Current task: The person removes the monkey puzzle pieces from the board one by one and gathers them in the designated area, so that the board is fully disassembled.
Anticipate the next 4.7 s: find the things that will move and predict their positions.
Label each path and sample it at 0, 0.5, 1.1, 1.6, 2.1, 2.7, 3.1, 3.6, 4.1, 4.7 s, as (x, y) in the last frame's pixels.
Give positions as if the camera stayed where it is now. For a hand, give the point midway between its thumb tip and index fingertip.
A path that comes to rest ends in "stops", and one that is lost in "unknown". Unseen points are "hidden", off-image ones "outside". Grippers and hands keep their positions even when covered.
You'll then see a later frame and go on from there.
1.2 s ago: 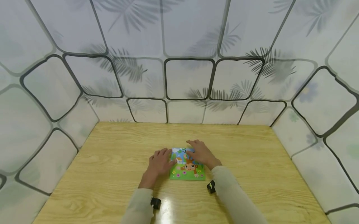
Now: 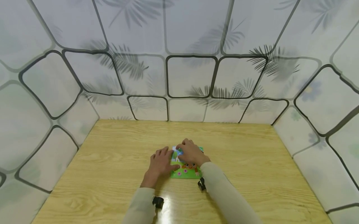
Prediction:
cloud and sky corner puzzle piece: (177, 152) (177, 151) (177, 151) (176, 151) (176, 151) (177, 150) (179, 150) (194, 146) (208, 148) (210, 151)
right hand: (177, 152) (175, 152) (176, 154) (175, 153) (175, 153) (175, 151) (178, 147) (191, 144) (206, 146) (209, 149)

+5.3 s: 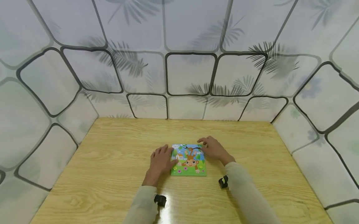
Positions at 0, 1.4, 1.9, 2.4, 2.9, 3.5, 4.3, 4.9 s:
branch and monkey tail puzzle piece: (188, 149) (186, 149) (187, 147) (188, 146) (188, 147) (194, 144) (210, 143) (220, 144)
left hand: (175, 154) (175, 154) (175, 154) (175, 154) (175, 153) (175, 153) (181, 156) (182, 158)
right hand: (199, 145) (182, 150) (183, 147) (184, 148) (185, 150) (190, 145) (206, 143) (217, 144)

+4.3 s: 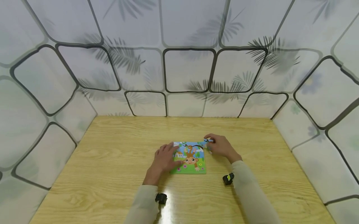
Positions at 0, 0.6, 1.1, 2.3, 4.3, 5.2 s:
branch and monkey tail puzzle piece: (209, 141) (219, 142) (222, 145) stops
branch and leaves corner puzzle piece: (198, 147) (198, 147) (198, 147) (196, 147) (218, 141) (236, 148)
right hand: (205, 140) (216, 141) (221, 144) (191, 151) (217, 140) (236, 145)

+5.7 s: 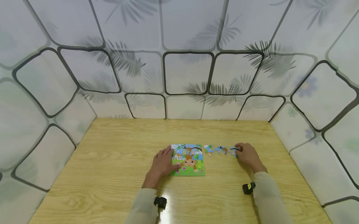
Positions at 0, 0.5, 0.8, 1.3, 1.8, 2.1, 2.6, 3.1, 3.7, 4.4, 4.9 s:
little house puzzle piece: (177, 159) (177, 159) (177, 159) (177, 159) (177, 159) (177, 157) (178, 155) (187, 151) (202, 151) (211, 159) (211, 156)
right hand: (235, 148) (222, 147) (210, 149) (194, 153) (180, 158) (179, 158) (180, 155) (188, 150) (203, 150) (213, 157) (213, 158)

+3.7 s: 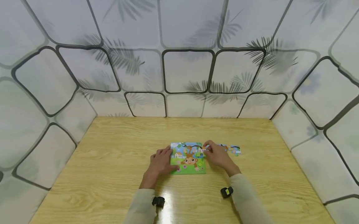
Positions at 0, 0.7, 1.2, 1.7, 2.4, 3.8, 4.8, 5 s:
little house puzzle piece: (203, 150) (211, 158) stops
monkey body puzzle piece: (187, 157) (187, 157) (187, 157) (187, 157) (187, 157) (188, 155) (210, 155) (215, 157)
right hand: (203, 149) (213, 156) (214, 156) (209, 156) (187, 157) (186, 152) (208, 148) (213, 149)

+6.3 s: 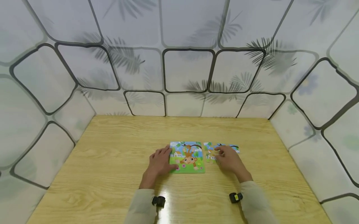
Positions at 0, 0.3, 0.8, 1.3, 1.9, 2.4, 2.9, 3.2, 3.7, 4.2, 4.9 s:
monkey eye and tree puzzle piece: (197, 157) (197, 157) (197, 157) (197, 155) (196, 154) (204, 151) (214, 153) (223, 153) (233, 155) (238, 159) (239, 161)
right hand: (214, 153) (204, 154) (195, 156) (194, 155) (194, 156) (203, 152) (214, 152) (221, 152) (234, 153) (237, 158) (205, 155)

